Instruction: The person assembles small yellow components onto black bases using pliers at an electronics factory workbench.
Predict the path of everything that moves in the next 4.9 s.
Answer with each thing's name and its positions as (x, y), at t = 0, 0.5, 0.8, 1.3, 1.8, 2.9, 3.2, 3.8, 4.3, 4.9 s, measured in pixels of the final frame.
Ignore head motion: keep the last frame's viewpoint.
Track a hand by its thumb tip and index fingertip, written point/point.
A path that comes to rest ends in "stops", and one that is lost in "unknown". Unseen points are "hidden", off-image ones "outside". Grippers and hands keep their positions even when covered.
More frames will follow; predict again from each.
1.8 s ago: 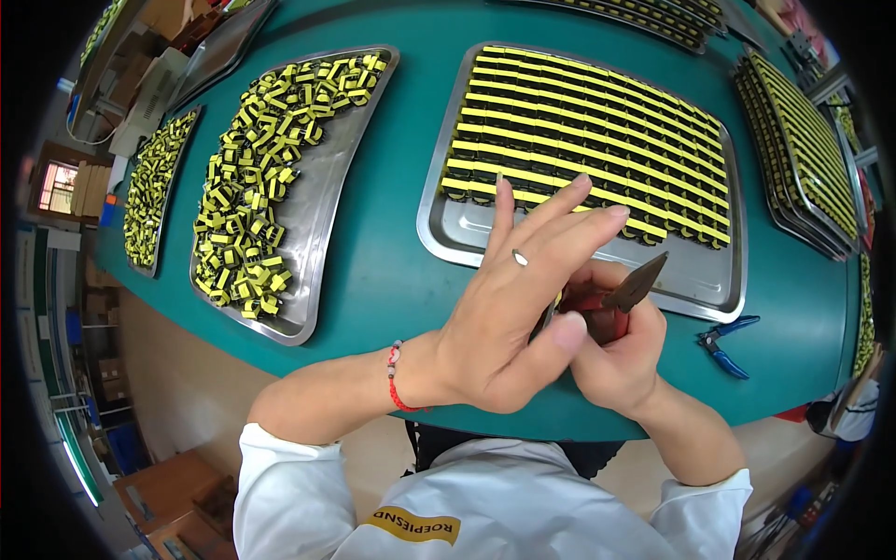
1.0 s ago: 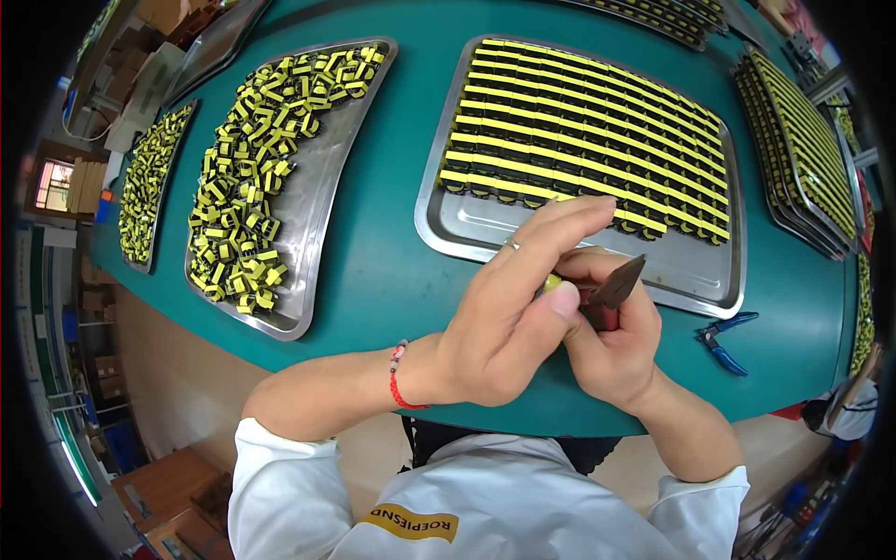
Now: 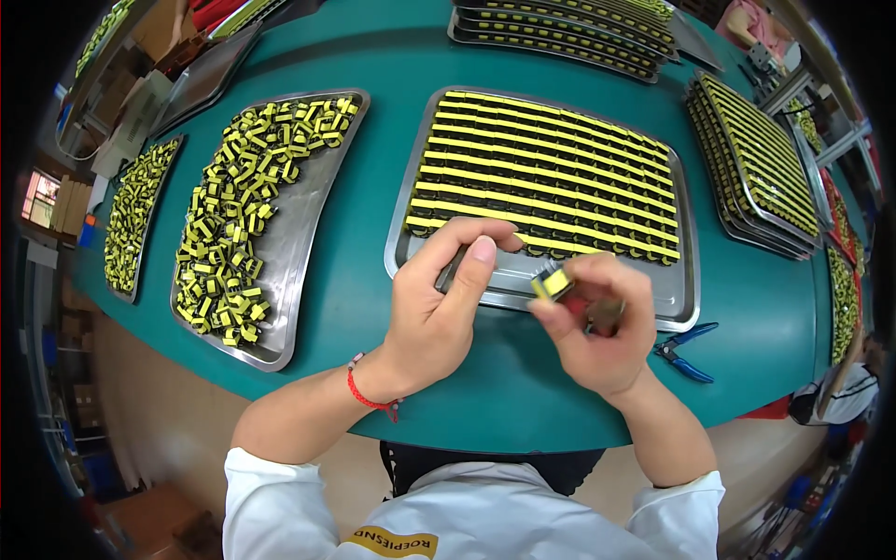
red-handled needle-nose pliers: (602, 311) (646, 249) (625, 248) (616, 240) (616, 227) (577, 273) (533, 339) (521, 329) (556, 311) (546, 312)
dark square plate: (451, 270) (445, 271) (446, 272) (441, 269) hidden hidden (467, 271) (478, 292) (484, 290) (490, 288)
small yellow and black component: (552, 283) (631, 262) (619, 265) (613, 257) hidden hidden (619, 260) stops
small yellow and black component: hidden hidden hidden hidden hidden hidden (488, 229) (505, 253) (518, 249) (513, 258)
left hand: (487, 246)/(509, 235) (485, 251)/(501, 240) (485, 253)/(502, 241) (483, 247)/(497, 236) (384, 242)/(390, 226) (491, 213)/(507, 223) (463, 202)/(506, 208) (479, 225)/(517, 241) (512, 273)/(516, 219) (509, 276)/(512, 232)
right hand: (539, 305)/(573, 272) (628, 276)/(653, 264) (619, 275)/(641, 261) (611, 271)/(629, 253) (599, 240)/(621, 232) (557, 333)/(541, 270) (551, 396)/(508, 363) (539, 382)/(493, 346) (568, 370)/(541, 332) (560, 374)/(530, 342)

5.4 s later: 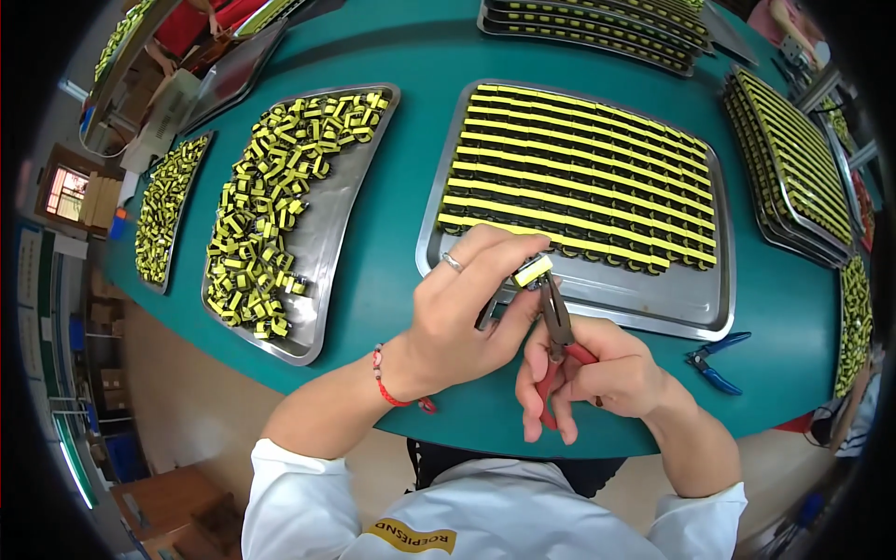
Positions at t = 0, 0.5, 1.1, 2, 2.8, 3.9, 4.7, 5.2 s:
red-handled needle-nose pliers: (559, 343) (558, 342) (556, 340) (558, 348) (605, 314) (639, 315) (598, 345) (600, 339)
dark square plate: (491, 307) (495, 306) (493, 295) (490, 286) (501, 295) hidden (511, 301) (531, 295)
small yellow and black component: (532, 270) (532, 273) (529, 266) (530, 263) (541, 282) (592, 279) (538, 327) (543, 323)
left hand: (528, 283)/(546, 243) (533, 282)/(544, 247) (524, 277)/(540, 244) (543, 279)/(541, 241) (558, 294)/(554, 265) unknown
right hand: (574, 399)/(543, 373) (576, 399)/(537, 373) (582, 399)/(536, 373) (584, 403)/(538, 381) (536, 324)/(567, 290) (582, 304)/(603, 261) (537, 351)/(550, 306) (535, 346)/(555, 301)

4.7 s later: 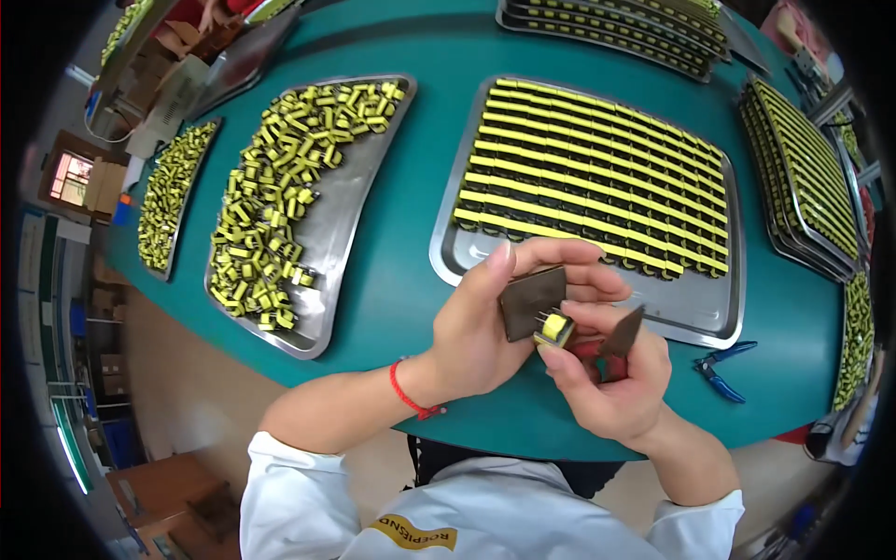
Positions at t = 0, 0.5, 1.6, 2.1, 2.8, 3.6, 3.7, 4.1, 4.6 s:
red-handled needle-nose pliers: (613, 350) (616, 344) (599, 323) (595, 319) (614, 328) (603, 301) (587, 302) (567, 284) (592, 297)
dark square plate: (532, 302) (553, 297) (539, 309) (541, 317) (544, 329) (552, 302) (542, 299) (530, 294) (536, 299)
small yellow and black component: (554, 329) (561, 326) (555, 317) (563, 312) (564, 322) (562, 305) (553, 304) (538, 292) (548, 297)
left hand: (488, 234)/(596, 248) (521, 282)/(606, 271) (524, 251)/(598, 262) unknown
right hand: (552, 354)/(568, 309) (551, 348)/(573, 304) (546, 342)/(564, 299) (564, 334)/(565, 293) (554, 346)/(572, 293) (562, 325)/(569, 287) (560, 326)/(563, 289) (557, 310)/(545, 267) (572, 319)/(561, 266)

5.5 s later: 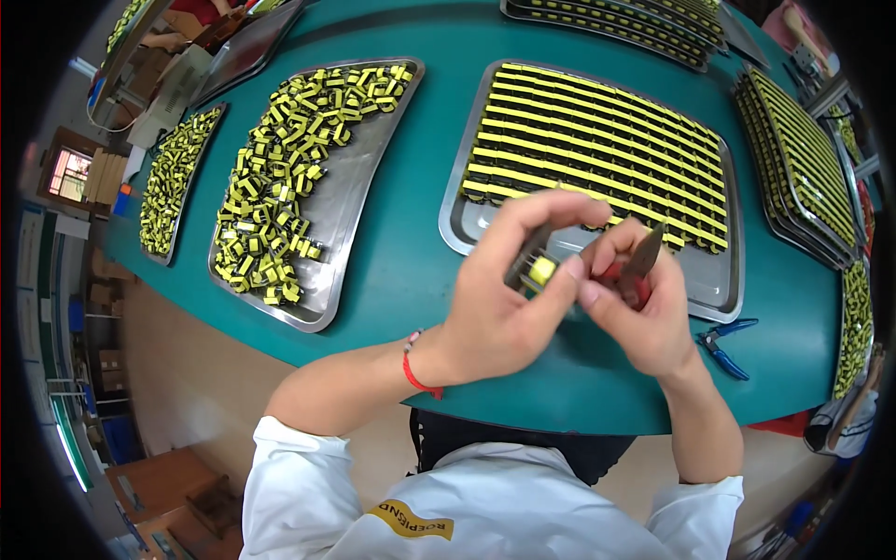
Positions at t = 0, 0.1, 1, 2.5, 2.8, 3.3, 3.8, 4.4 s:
red-handled needle-nose pliers: (633, 274) (620, 285) (616, 282) (621, 282) (618, 279) (651, 264) (760, 240) (710, 257)
dark square plate: (525, 262) (528, 284) (534, 293) (559, 275) (559, 266) (559, 255) (560, 246) (526, 248)
small yellow and black component: (540, 272) (542, 283) (543, 289) hidden hidden (597, 251) (658, 257) (703, 262)
left hand: (572, 260)/(578, 197) (574, 273)/(589, 213) (571, 278)/(598, 208) (588, 296)/(600, 195) (567, 270)/(598, 216) (517, 176)/(552, 159) (581, 231)/(590, 220) (561, 237)/(569, 229)
right hand: (584, 288)/(600, 269) (573, 304)/(590, 278) (563, 304)/(569, 257) (560, 300)/(572, 258) (556, 294)/(571, 256) (591, 264)/(608, 235) (727, 222)/(735, 208) (698, 274)/(715, 267)

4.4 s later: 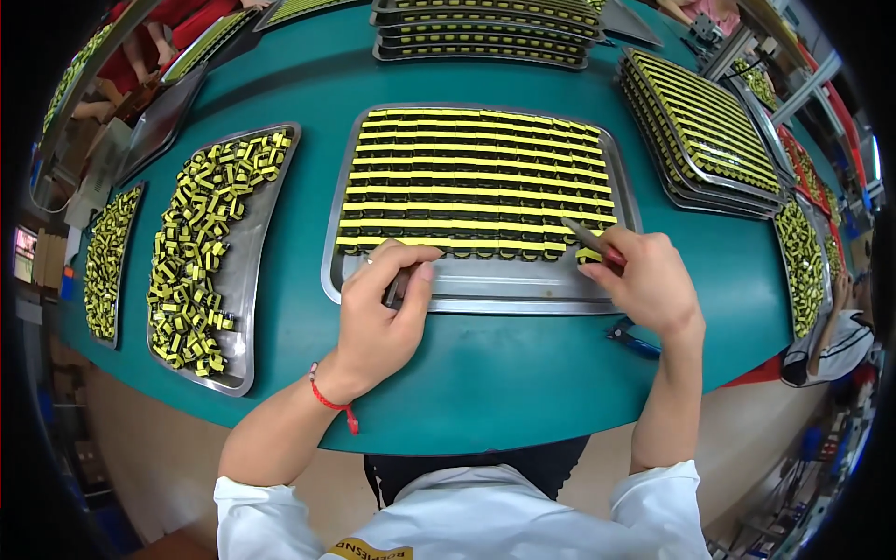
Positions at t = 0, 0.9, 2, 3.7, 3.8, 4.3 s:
red-handled needle-nose pliers: (602, 248) (647, 183) (574, 192) (475, 336) stops
dark square plate: (396, 287) (262, 257) hidden (395, 299) stops
small yellow and black component: (588, 256) (571, 250) stops
small yellow and black component: hidden hidden (302, 192) (431, 270) stops
left hand: (428, 270)/(435, 260) (252, 223)/(281, 206) (311, 214)/(298, 190) (437, 289)/(428, 240) (429, 293)/(431, 245) (427, 288)/(433, 247)
right hand: (593, 268)/(610, 257) (627, 177)/(635, 182) (536, 202)/(528, 194) (501, 390)/(445, 374) (502, 394)/(446, 381) (493, 389)/(452, 377)

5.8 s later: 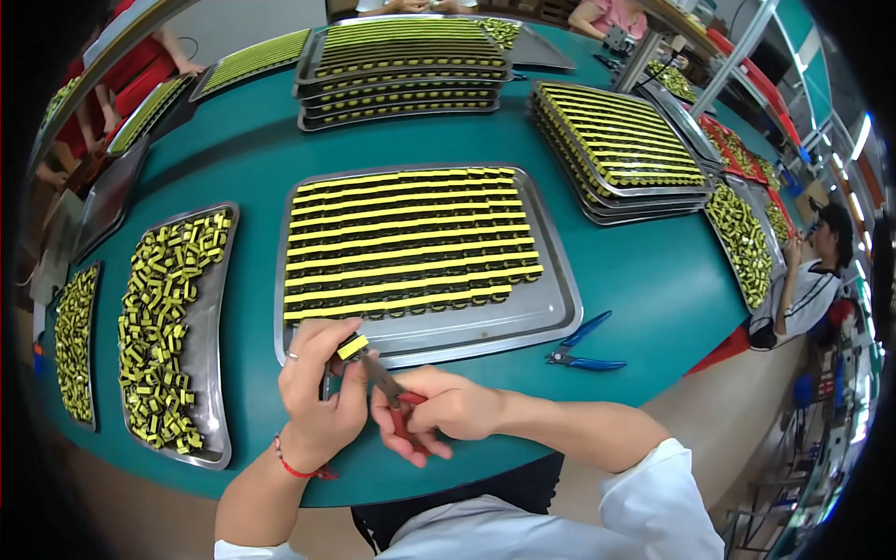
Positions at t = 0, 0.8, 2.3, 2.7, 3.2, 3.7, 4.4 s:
red-handled needle-nose pliers: (393, 395) (424, 399) (434, 360) (440, 362) (453, 340) (450, 345) (438, 395)
dark square plate: (329, 378) hidden (339, 366) (360, 377) (346, 397) (344, 387) (340, 371)
small yellow and black component: (351, 347) (379, 335) (371, 345) (393, 356) (400, 355) (401, 359) (388, 389)
left hand: (357, 351)/(358, 324) (388, 351)/(372, 317) (384, 356)/(368, 328) (402, 367)/(395, 344) (400, 378)/(379, 343) (325, 334)/(366, 323) (306, 387)/(392, 319)
right hand: (422, 432)/(388, 427) (446, 440)/(405, 436) (429, 407)/(395, 374) (400, 378)/(407, 341) (412, 379)/(402, 332) (410, 385)/(397, 340) (389, 410)/(385, 370)

